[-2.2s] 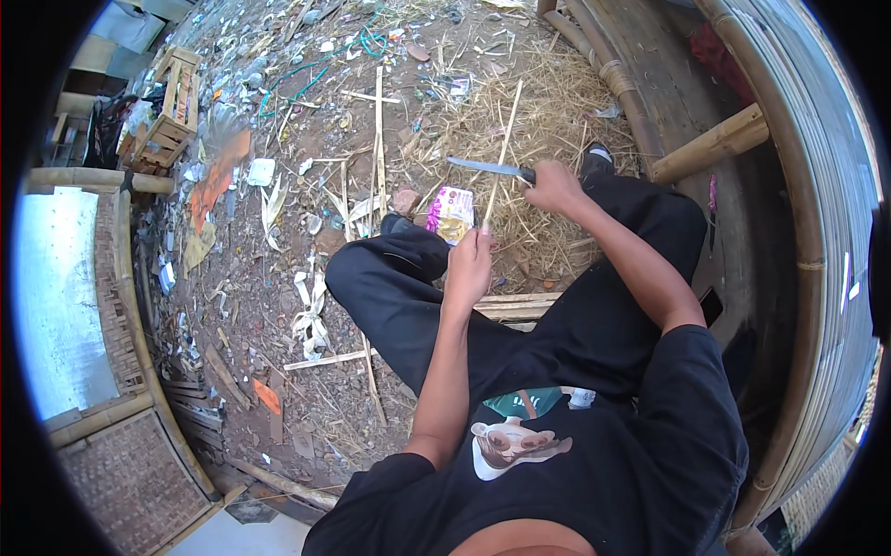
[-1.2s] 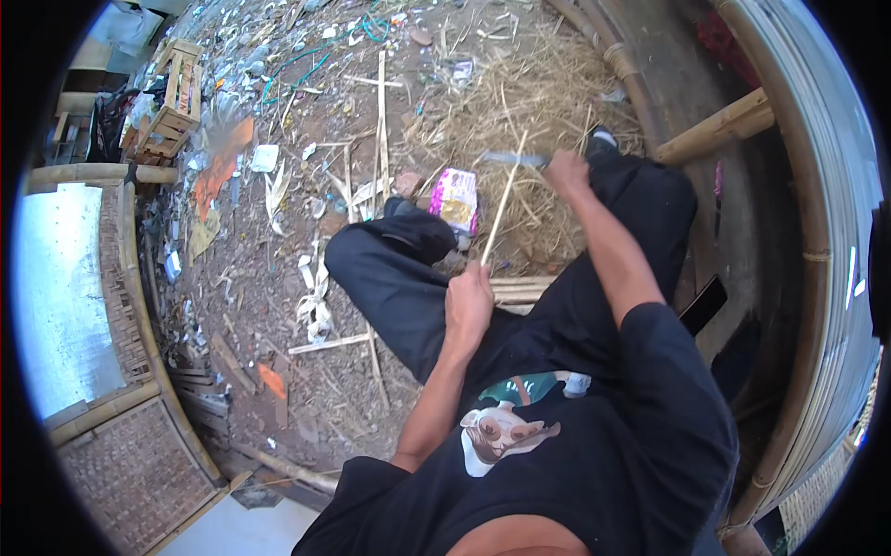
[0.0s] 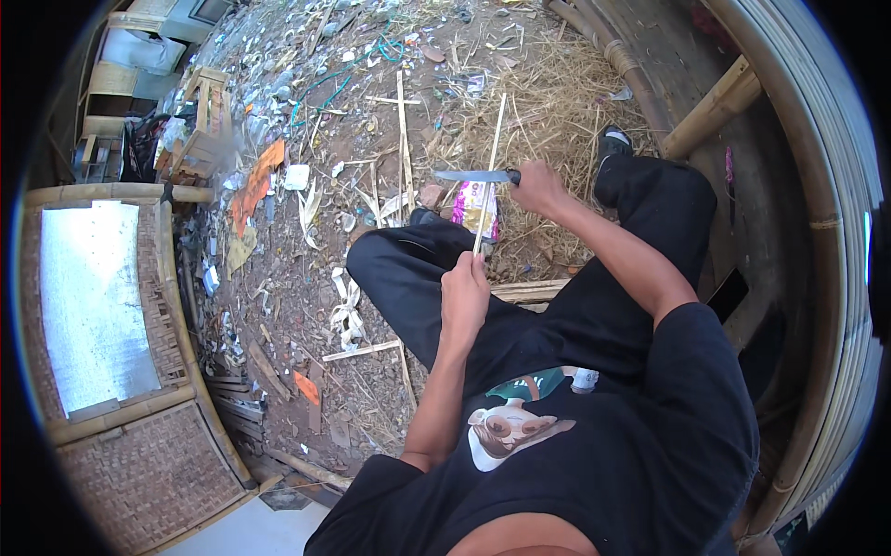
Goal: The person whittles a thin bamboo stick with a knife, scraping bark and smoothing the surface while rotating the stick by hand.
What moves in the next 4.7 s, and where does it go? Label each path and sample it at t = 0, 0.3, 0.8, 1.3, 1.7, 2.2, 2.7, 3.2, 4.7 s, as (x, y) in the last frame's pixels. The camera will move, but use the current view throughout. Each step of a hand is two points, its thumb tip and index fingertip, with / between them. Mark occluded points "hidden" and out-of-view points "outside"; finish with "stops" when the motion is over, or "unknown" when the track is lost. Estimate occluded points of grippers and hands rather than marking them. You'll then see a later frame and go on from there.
black-handled knife: (490, 177) (514, 165) (572, 153) (536, 118) (496, 167) (519, 164) (521, 162) (516, 166) (492, 212)
thin bamboo stick: (479, 239) (480, 266) (458, 335) (454, 290) (485, 250) (486, 248) (501, 208) (508, 206) (490, 226)
left hand: (479, 250)/(477, 264) (483, 277)/(479, 288) (452, 346)/(453, 359) (455, 300)/(465, 311) (484, 263)/(493, 269) (491, 249)/(488, 266) (503, 206)/(512, 219) (511, 205)/(517, 221) (489, 223)/(497, 237)
right hand: (514, 179)/(525, 178) (539, 170)/(545, 172) (584, 162)/(587, 161) (539, 129)/(548, 137) (517, 175)/(524, 173) (504, 173)/(513, 176) (498, 168)/(519, 180) (535, 173)/(543, 169) (520, 211)/(522, 208)

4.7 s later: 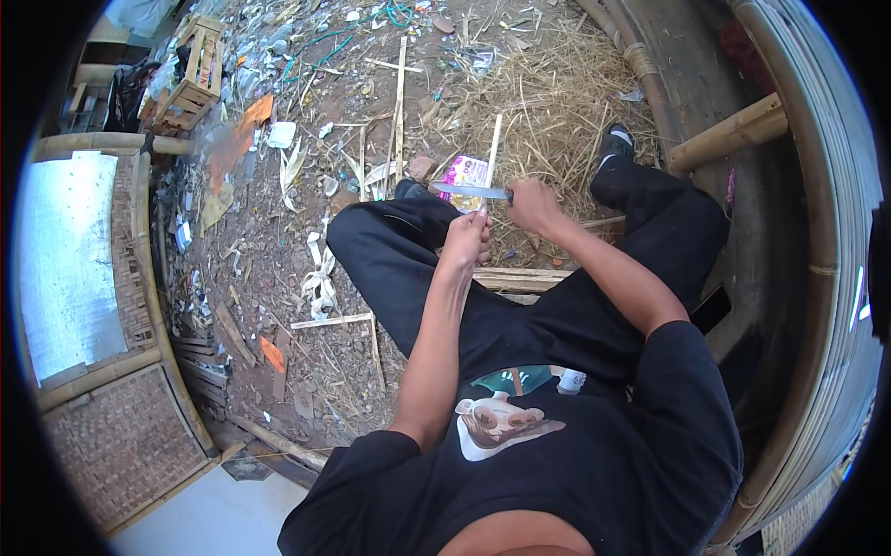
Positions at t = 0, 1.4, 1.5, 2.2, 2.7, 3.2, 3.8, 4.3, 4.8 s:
black-handled knife: (487, 193) (568, 171) (555, 145) (559, 140) (555, 87) (541, 82) (564, 84) (576, 84) (588, 82)
thin bamboo stick: (484, 208) (460, 218) (460, 220) (467, 214) (472, 209) (479, 215) (483, 235) (486, 234) (498, 221)
left hand: (485, 205)/(490, 221) (464, 216)/(469, 232) (464, 218)/(469, 234) unknown
right hand: (516, 197)/(518, 194) (570, 170)/(568, 175) (566, 169)/(561, 175) (566, 141)/(579, 132) (556, 108)/(565, 108) (510, 95)/(517, 105) (531, 85)/(544, 94) (549, 85)/(558, 95) (556, 79)/(564, 87)

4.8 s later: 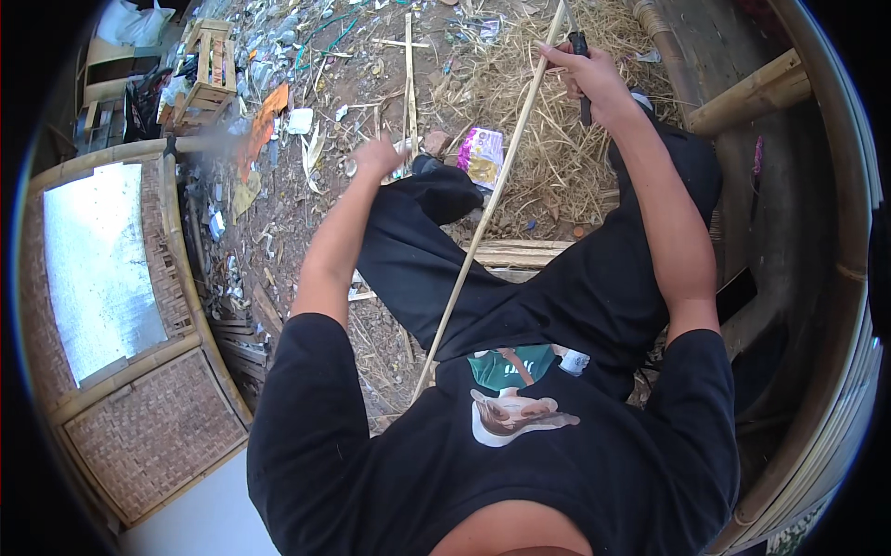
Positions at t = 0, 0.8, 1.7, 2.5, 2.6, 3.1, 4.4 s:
black-handled knife: (578, 44) (569, 46) (610, 79) (595, 38) (592, 36) (596, 37) (549, 84)
thin bamboo stick: (494, 199) (473, 225) (435, 221) (516, 179) (517, 177) (517, 171) (489, 160)
left hand: (411, 149)/(386, 145) (423, 275)/(430, 248) (568, 320)/(575, 301) (626, 176)/(613, 147) (662, 210)/(666, 183) (531, 165)/(537, 178) (494, 161)/(497, 175)
right hand: (540, 45)/(553, 53) (545, 43)/(548, 60) (588, 50)/(597, 66) (567, 36)/(554, 41) (562, 35)/(551, 40) (566, 31)/(565, 43) (565, 103)/(573, 103)

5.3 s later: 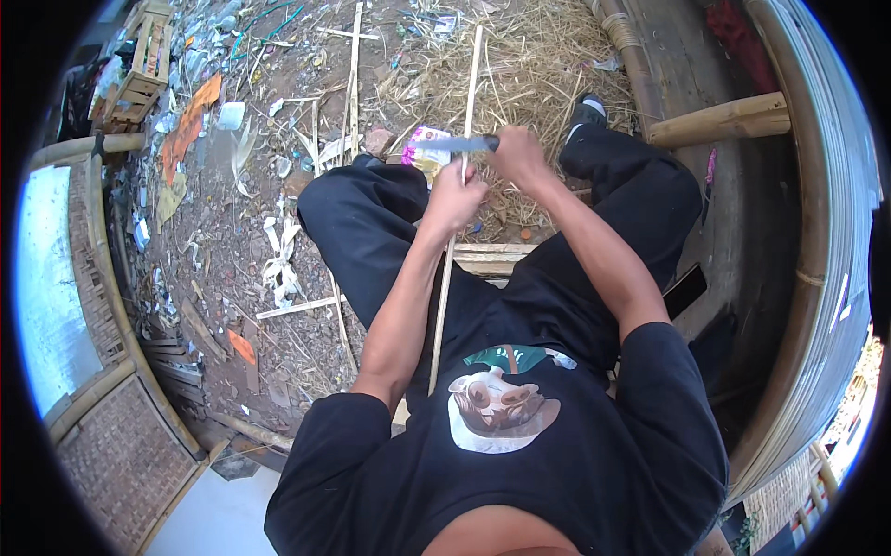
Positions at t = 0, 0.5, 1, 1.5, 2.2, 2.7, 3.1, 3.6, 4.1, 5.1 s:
black-handled knife: (468, 143) (557, 82) (480, 132) (492, 126) (482, 129) (534, 112) (478, 139) (579, 102) (545, 110) (468, 163)
thin bamboo stick: (461, 181) (469, 195) (469, 175) (475, 186) (465, 187) (482, 218) (469, 193) (470, 210) (476, 216) (466, 191)
left hand: (484, 180)/(471, 175) (493, 192)/(476, 202) (472, 159)/(485, 167) (478, 185)/(482, 196) (471, 176)/(476, 188) (482, 219)/(479, 231) (473, 195)/(469, 206) (473, 213)/(469, 223) (477, 220)/(469, 228) (467, 196)/(461, 203)
right hand: (494, 148)/(501, 146) (562, 106)/(570, 108) (512, 145)/(518, 143) (523, 125)/(527, 127) (518, 143)/(524, 140) (556, 123)/(559, 125) (516, 150)/(522, 146) (588, 118)/(594, 118) (560, 128)/(563, 130) (510, 170)/(516, 167)

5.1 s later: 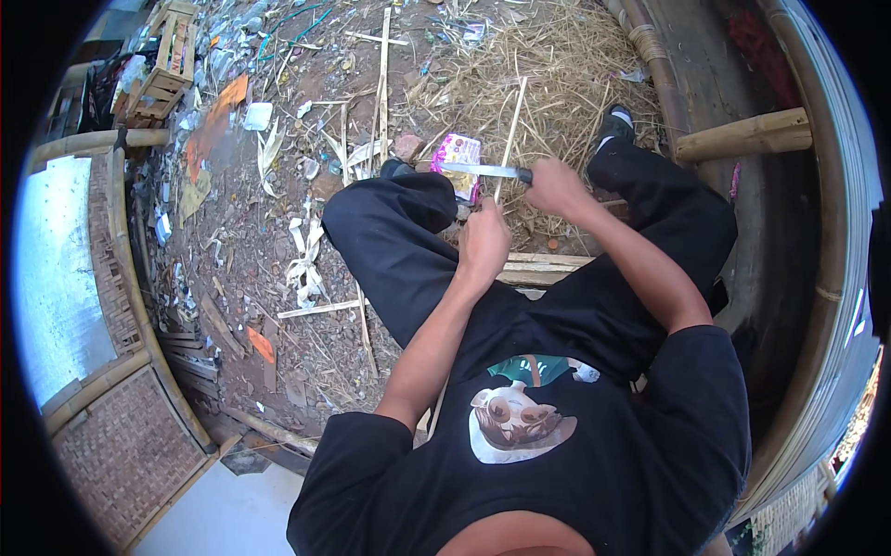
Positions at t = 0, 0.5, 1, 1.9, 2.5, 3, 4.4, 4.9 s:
black-handled knife: (498, 171) (570, 146) (491, 184) (578, 153) (588, 70) (507, 52) (499, 94) (497, 100)
thin bamboo stick: (497, 199) (496, 242) (495, 210) (516, 231) (494, 214) (547, 242) stops
left hand: (498, 203)/(491, 210) (489, 242)/(482, 249) (488, 214)/(480, 217) (503, 240)/(496, 240) (510, 201)/(493, 199) (559, 142)/(569, 158) (466, 69)/(473, 77) (469, 71)/(474, 78)
right hand: (540, 179)/(546, 176) (589, 158)/(594, 158) (528, 196)/(531, 192) (594, 162)/(597, 162) (612, 95)/(619, 89) (535, 78)/(540, 79) (534, 112)/(546, 130) (530, 120)/(538, 136)

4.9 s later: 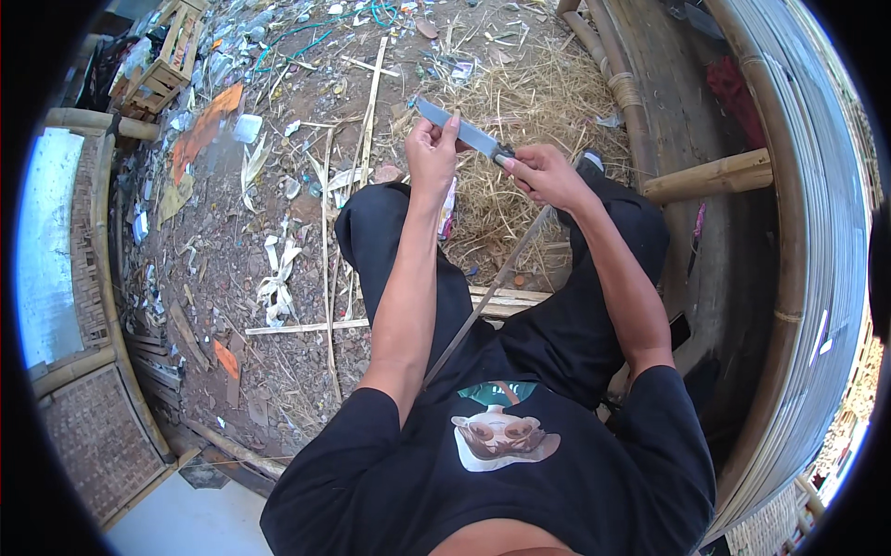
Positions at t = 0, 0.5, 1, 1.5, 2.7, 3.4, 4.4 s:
black-handled knife: (477, 139) (474, 133) (464, 133) (458, 141) (491, 90) (476, 159) (447, 184)
thin bamboo stick: (507, 268) (507, 268) (507, 268) (507, 268) (477, 304) (465, 236) (460, 235)
left hand: (455, 110)/(458, 117) (450, 103)/(455, 112) (431, 97)/(437, 102) (426, 106)/(436, 111) (458, 305)/(445, 299) (454, 223)/(457, 232) (449, 226)/(447, 214)
right hand: (506, 159)/(512, 175) (497, 155)/(493, 166) (488, 151)/(497, 154) (478, 156)/(487, 161) (503, 114)/(518, 98) (489, 175)/(505, 165) (465, 194)/(483, 189)

